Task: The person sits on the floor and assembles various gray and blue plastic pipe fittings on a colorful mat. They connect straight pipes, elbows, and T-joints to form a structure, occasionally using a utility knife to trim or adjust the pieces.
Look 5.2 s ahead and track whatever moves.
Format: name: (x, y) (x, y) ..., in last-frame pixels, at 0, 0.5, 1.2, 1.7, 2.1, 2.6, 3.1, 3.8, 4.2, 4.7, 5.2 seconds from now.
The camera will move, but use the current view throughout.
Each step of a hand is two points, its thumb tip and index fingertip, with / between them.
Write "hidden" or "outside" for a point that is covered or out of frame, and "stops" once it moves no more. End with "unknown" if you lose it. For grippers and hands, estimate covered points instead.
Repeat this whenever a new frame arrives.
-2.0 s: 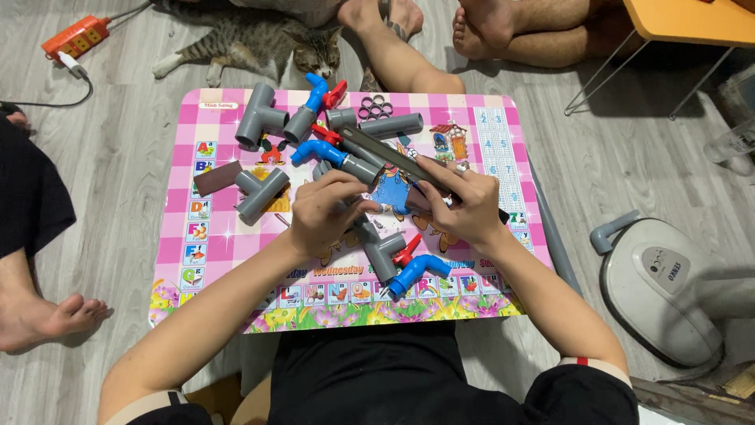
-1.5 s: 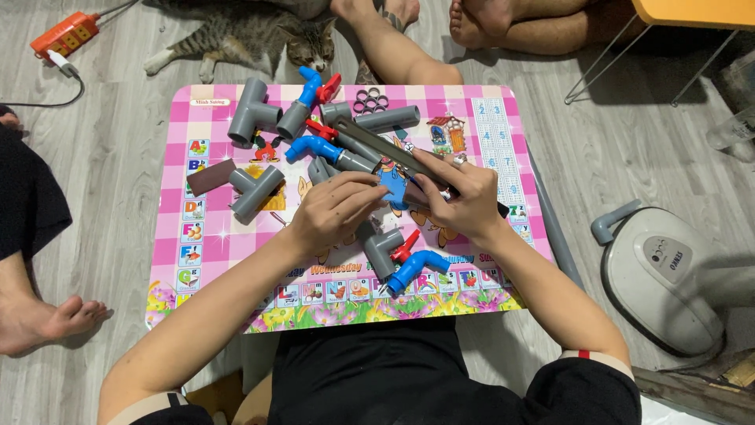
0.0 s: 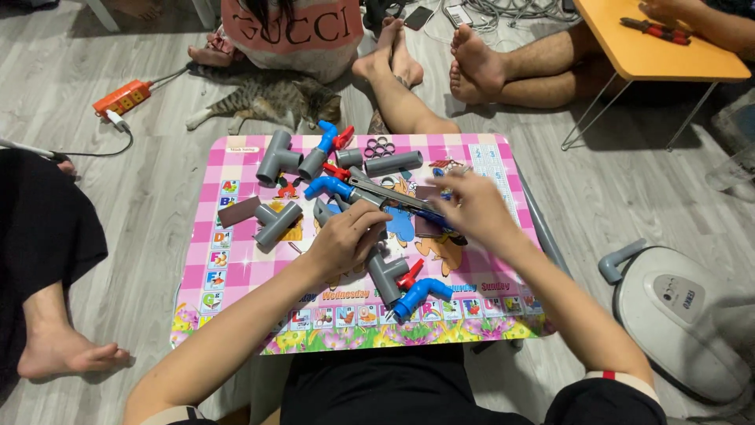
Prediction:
left hand: (383, 222)/(390, 218) (378, 224)/(383, 215) (381, 224)/(389, 215) (379, 218)/(388, 211) (378, 217)/(386, 212) (379, 219)/(384, 209) (374, 214)/(377, 208) (494, 264)/(509, 227) (449, 236)/(439, 224) (505, 290)/(505, 256) (527, 298)/(538, 258)
right hand: (431, 202)/(426, 183) (575, 36)/(538, 87) (545, 92)/(520, 125) (532, 92)/(510, 124) (529, 91)/(507, 123) (536, 89)/(489, 86) (407, 98)/(405, 102) (306, 155)/(308, 157) (309, 180)/(317, 180) (284, 201)/(290, 197) (309, 183)/(314, 180)

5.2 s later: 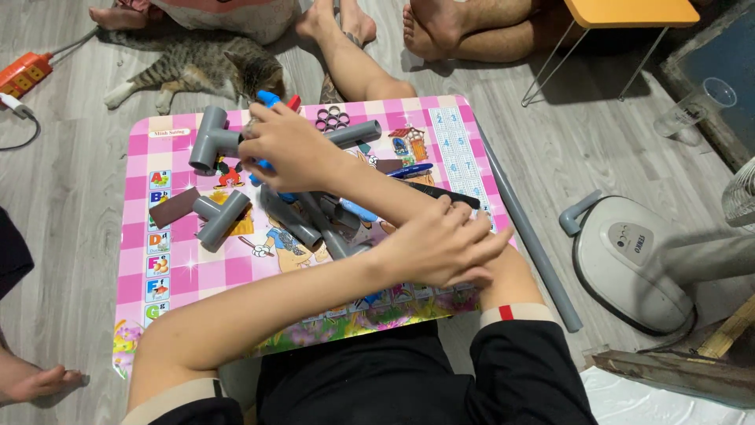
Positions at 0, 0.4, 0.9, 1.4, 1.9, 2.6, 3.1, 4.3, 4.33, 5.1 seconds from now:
long metal file with black handle: (407, 187) (407, 187) (407, 187) (407, 187) (407, 187) (407, 187) (407, 187) (389, 171) (389, 171) (387, 162)
small gray plastic pipe piece: (339, 213) hidden hidden hidden (343, 217) (339, 209) (337, 188) (333, 190) (333, 190) (330, 201)
left hand: (493, 277)/(502, 232) (442, 223)/(416, 183) (405, 214)/(424, 201) (423, 262)/(440, 244) (344, 212)/(338, 197) (330, 207)/(334, 200) (326, 202)/(334, 185) (327, 199)/(331, 184) (326, 198)/(332, 183) (320, 199)/(334, 185)
right hand: (246, 168)/(252, 164) (287, 136)/(291, 137) (309, 168)/(310, 165) (291, 217)/(295, 211) (394, 184)/(395, 174) (405, 170)/(396, 165) (396, 177)/(397, 169) (399, 180)/(406, 176) (399, 180)/(406, 176) (397, 170)/(405, 169)

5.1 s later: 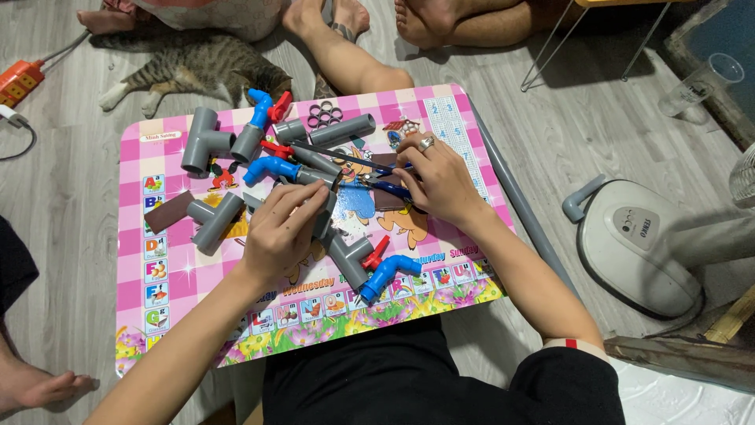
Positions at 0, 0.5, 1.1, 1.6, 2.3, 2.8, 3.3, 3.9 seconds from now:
long metal file with black handle: (377, 166) (374, 152) (364, 163) (359, 188) (370, 184) (349, 192) (340, 196) (336, 193)
small gray plastic pipe piece: (327, 203) (325, 211) (325, 208) (306, 206) (280, 205) (268, 206) (269, 204) hidden
left hand: (316, 202)/(329, 188) (315, 201)/(327, 189) (318, 201)/(319, 193) (305, 199)/(276, 172) (290, 194)/(297, 190) (270, 192)/(284, 201) (274, 197)/(281, 212) (262, 195)/(269, 206)
right hand: (394, 168)/(403, 167) (400, 161)/(402, 156) (390, 178)/(387, 160) (391, 192)/(385, 179) (393, 192)/(381, 178) (386, 195)/(363, 186) (375, 202)/(353, 191) (376, 205)/(358, 193)

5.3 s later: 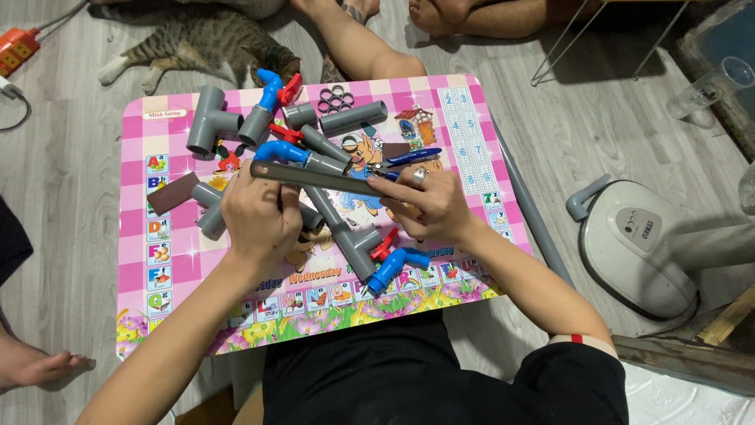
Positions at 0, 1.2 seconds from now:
long metal file with black handle: (344, 184) (365, 176)
left hand: (288, 179)/(289, 189) (276, 186)/(274, 200)
right hand: (386, 198)/(373, 183) (397, 188)/(385, 171)

